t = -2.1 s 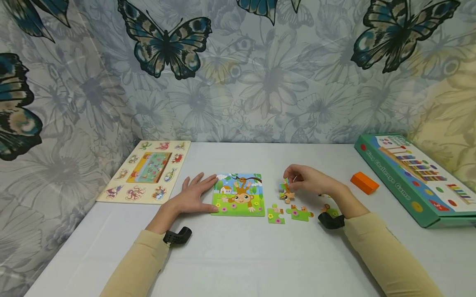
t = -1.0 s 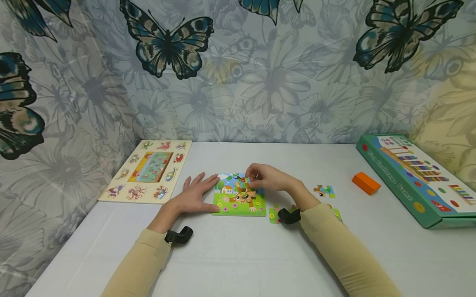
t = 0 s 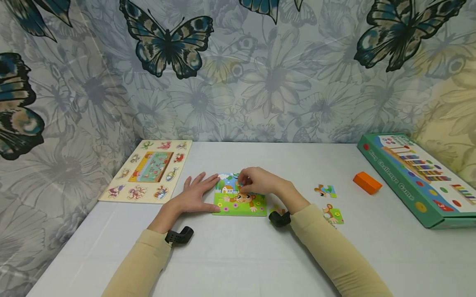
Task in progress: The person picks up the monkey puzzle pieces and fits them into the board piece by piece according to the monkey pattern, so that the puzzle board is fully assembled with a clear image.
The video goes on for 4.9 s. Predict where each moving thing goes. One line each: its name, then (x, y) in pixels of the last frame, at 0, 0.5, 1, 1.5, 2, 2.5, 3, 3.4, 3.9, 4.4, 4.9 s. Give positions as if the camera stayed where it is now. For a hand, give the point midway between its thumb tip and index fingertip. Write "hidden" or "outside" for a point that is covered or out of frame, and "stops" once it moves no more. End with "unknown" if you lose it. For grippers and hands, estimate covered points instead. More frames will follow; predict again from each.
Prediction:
right hand: (245, 189) (244, 195) (244, 195) (241, 194) (241, 195) (242, 194) (249, 184) (264, 176) (292, 175) (315, 179) (327, 188)

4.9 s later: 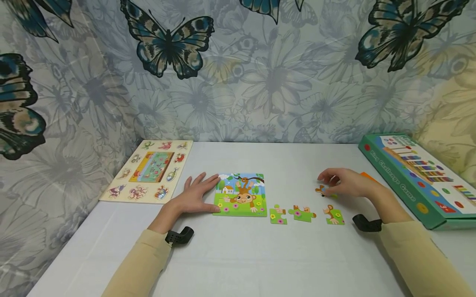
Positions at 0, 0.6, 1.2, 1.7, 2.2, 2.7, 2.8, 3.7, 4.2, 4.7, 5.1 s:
jigsaw piece with monkey eye and blue sky: (326, 191) (326, 191) (326, 191) (326, 190) (326, 192) (315, 193) (312, 193) (273, 191) (257, 191) stops
right hand: (327, 189) (330, 192) (332, 193) (332, 193) (333, 190) (321, 190) (318, 191) (281, 187) (263, 188) (259, 189) (258, 192)

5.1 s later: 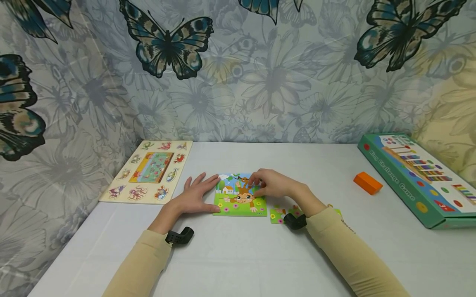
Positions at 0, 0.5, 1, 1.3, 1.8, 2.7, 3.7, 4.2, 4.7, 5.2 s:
green corner jigsaw piece with yellow and pink flowers: (277, 215) (277, 215) (277, 215) (277, 215) (277, 215) (277, 214) (279, 215) (278, 214) (259, 204) (235, 198)
right hand: (257, 192) (256, 196) (260, 191) (267, 190) (281, 200) (284, 215) (284, 210) (284, 207) (266, 196) (242, 189)

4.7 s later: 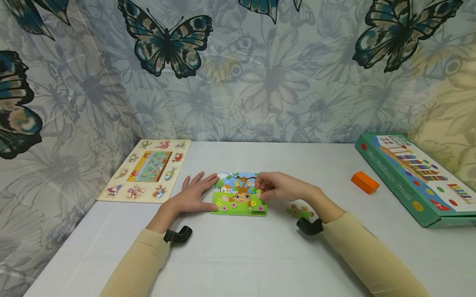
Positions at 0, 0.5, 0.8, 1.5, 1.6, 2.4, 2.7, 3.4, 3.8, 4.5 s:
green corner jigsaw piece with yellow and pink flowers: (257, 203) (234, 197) (226, 198) (223, 202) stops
right hand: (265, 195) (240, 188) (233, 190) (229, 198) (229, 198) (226, 207) (226, 206) (241, 194) (264, 194) (297, 196)

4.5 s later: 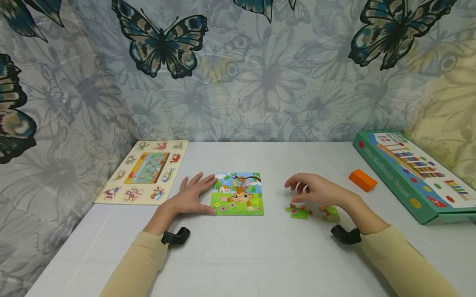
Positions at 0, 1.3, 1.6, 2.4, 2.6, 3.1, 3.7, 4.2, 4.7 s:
green edge jigsaw piece with pink flower and monkey chin: (299, 212) (297, 212) (298, 212) (298, 212) (298, 212) (298, 214) (298, 211) (291, 201) (274, 196)
right hand: (295, 195) (301, 214) (302, 214) (303, 214) (303, 214) (302, 211) (302, 206) (295, 196) (279, 190)

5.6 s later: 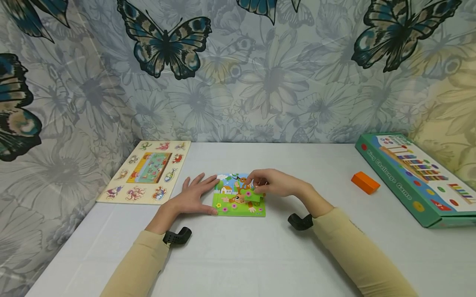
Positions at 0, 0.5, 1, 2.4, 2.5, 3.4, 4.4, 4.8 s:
green edge jigsaw piece with pink flower and monkey chin: (252, 196) (246, 197) (240, 201) (238, 206) stops
right hand: (257, 189) (251, 191) (244, 197) (243, 207) (243, 207) (259, 200) (294, 198) (310, 200)

